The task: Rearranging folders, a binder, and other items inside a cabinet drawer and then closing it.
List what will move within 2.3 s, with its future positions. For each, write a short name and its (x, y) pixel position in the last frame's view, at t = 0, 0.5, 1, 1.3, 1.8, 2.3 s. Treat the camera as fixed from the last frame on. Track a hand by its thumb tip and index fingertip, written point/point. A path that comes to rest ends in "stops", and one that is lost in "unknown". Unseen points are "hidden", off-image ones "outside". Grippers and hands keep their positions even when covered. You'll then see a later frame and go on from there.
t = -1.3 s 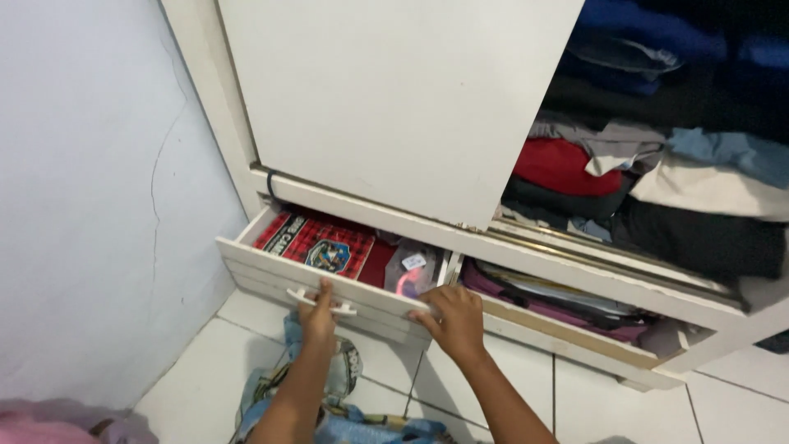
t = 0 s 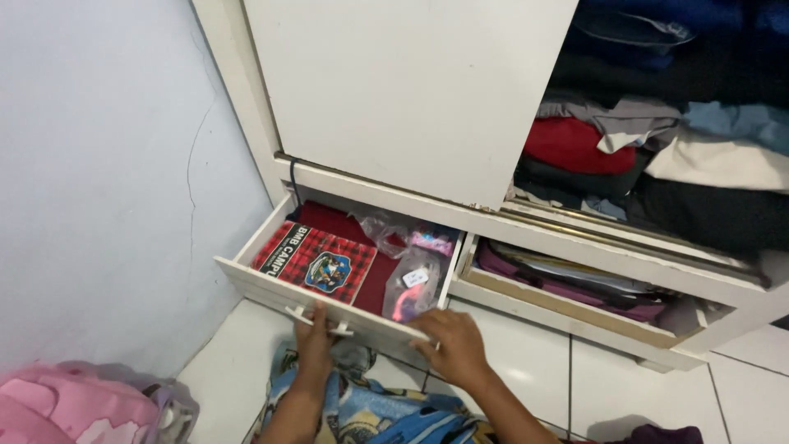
white wooden drawer with handle: (328, 313) (342, 282) (349, 276) (347, 273) stops
left hand: (318, 303)/(321, 314) (338, 272)/(333, 288) (357, 261)/(314, 249) (422, 297)/(393, 256) (424, 295)/(391, 264) (416, 281)/(346, 245)
right hand: (409, 342)/(407, 326) (425, 308)/(433, 287) (433, 301)/(434, 285) (435, 299)/(433, 284) (437, 293)/(432, 277) (437, 290)/(436, 279)

